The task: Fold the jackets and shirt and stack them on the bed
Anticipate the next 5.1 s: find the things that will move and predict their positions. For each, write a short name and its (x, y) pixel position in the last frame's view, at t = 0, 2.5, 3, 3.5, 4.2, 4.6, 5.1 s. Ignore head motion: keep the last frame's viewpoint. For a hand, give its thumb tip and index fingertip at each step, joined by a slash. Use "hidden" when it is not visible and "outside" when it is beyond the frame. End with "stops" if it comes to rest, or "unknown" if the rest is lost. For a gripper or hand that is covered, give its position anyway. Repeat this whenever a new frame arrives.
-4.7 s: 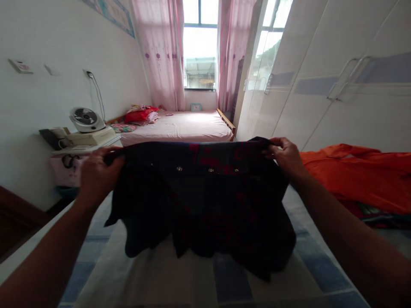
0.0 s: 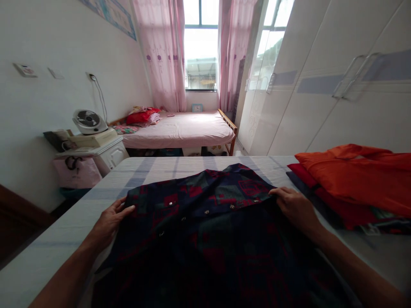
dark red-patterned button shirt: (209, 240) (204, 204) (201, 202) (206, 212) (207, 212) (200, 208) (206, 207)
right hand: (278, 197)/(269, 194) (302, 221)/(299, 224) (293, 209)/(286, 204) (294, 235)/(288, 233) (290, 192)/(283, 186) (277, 195)/(275, 194) (299, 215)/(294, 207)

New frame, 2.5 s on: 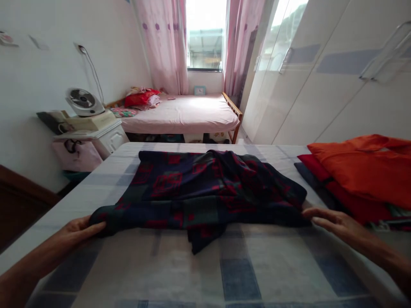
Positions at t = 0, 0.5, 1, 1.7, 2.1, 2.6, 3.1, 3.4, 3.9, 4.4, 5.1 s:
dark red-patterned button shirt: (205, 192) (202, 191) (207, 202) (208, 204) (201, 198) (208, 199) (210, 210) (208, 211) (206, 209) (209, 206) (207, 208)
right hand: (310, 215)/(305, 217) (303, 203)/(294, 197) (301, 229)/(293, 226) (304, 186)/(295, 179) (286, 188)/(283, 186) (311, 211)/(304, 201) (318, 236)/(307, 225) (295, 216)/(287, 201) (271, 200)/(262, 191) (229, 215)/(223, 203) (231, 214)/(222, 203)

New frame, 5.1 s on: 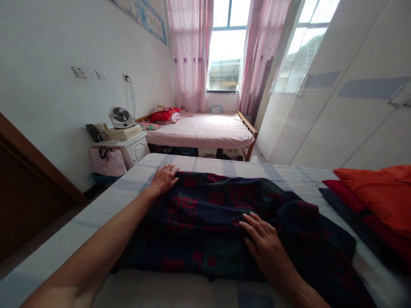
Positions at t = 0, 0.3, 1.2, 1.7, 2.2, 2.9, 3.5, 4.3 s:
dark red-patterned button shirt: (222, 227) (226, 226) (224, 227) (223, 232) (230, 229) stops
left hand: (177, 177)/(177, 171) (180, 175)/(183, 170) (176, 204)/(178, 195) (258, 204)/(253, 200) (281, 196)/(281, 198) (230, 201)/(235, 190) (214, 190)/(211, 185) (189, 221)/(189, 213)
right hand: (248, 236)/(238, 223) (248, 235)/(239, 219) (308, 207)/(310, 217) (293, 256)/(289, 259) (295, 253)/(290, 249) (310, 240)/(301, 222) (320, 242)/(312, 237) (307, 248)/(303, 248)

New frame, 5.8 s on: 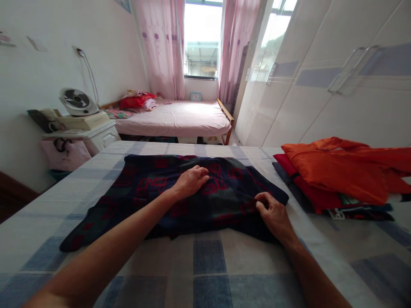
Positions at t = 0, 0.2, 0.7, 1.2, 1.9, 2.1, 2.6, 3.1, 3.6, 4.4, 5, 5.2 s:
dark red-patterned button shirt: (186, 198) (190, 198) (193, 197) (188, 200) (188, 204) (187, 205) (186, 208) (184, 207) (184, 207) (186, 208) (183, 204) (184, 204)
left hand: (209, 178)/(211, 174) (193, 210)/(202, 196) (145, 174)/(150, 168) (150, 163)/(150, 157) (125, 189)/(134, 180) (160, 176)/(161, 170) (180, 194)/(170, 180) stops
right hand: (257, 201)/(254, 199) (252, 209)/(245, 207) (247, 168)/(244, 164) (229, 163)/(229, 161) (243, 170)/(239, 171) (227, 156)/(224, 159) (219, 174)/(220, 176) (224, 160)/(225, 167) (222, 156)/(221, 161) (217, 175)/(217, 178) (226, 141)/(227, 142) (223, 141)/(221, 141)

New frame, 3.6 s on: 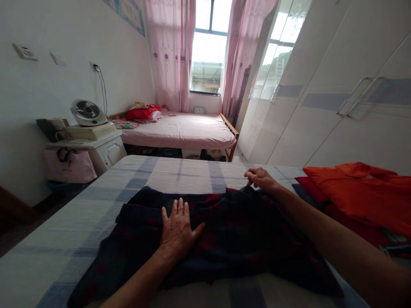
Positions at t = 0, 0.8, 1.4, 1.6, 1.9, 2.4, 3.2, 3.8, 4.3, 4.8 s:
dark red-patterned button shirt: (205, 238) (207, 238) (206, 234) (207, 234) (206, 236) (207, 234) (212, 225) (210, 229) (210, 222) (209, 233)
right hand: (243, 178)/(242, 183) (239, 199)/(238, 202) (250, 163)/(249, 163) (246, 163)/(242, 162) (232, 173)/(232, 175) (244, 154)/(240, 148) (260, 146)/(259, 140) (255, 157)/(254, 152) (264, 158)/(265, 154) (243, 205)/(235, 195)

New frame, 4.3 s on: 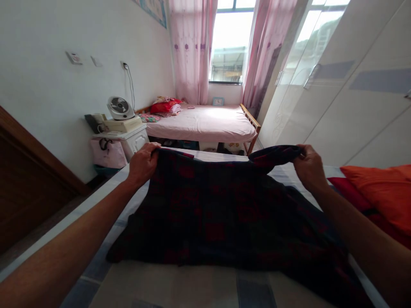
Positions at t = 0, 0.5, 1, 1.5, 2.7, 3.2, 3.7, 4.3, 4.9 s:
dark red-patterned button shirt: (222, 214) (220, 223) (210, 212) (206, 217) (214, 221) (221, 224) (222, 222) (219, 224) (230, 227)
left hand: (157, 153)/(162, 148) (153, 191)/(159, 186) (161, 153)/(162, 154) (160, 156)/(162, 158) (168, 177)/(171, 177) (161, 176)/(161, 178) (150, 166)/(149, 166) (205, 197)/(209, 185) (202, 196)/(205, 189)
right hand: (287, 153)/(290, 148) (258, 201)/(250, 191) (243, 169)/(240, 164) (215, 180)/(214, 171) (227, 193)/(221, 193) (227, 193)/(222, 193) (226, 193)/(223, 193) (267, 180)/(271, 178) (346, 164)/(332, 159)

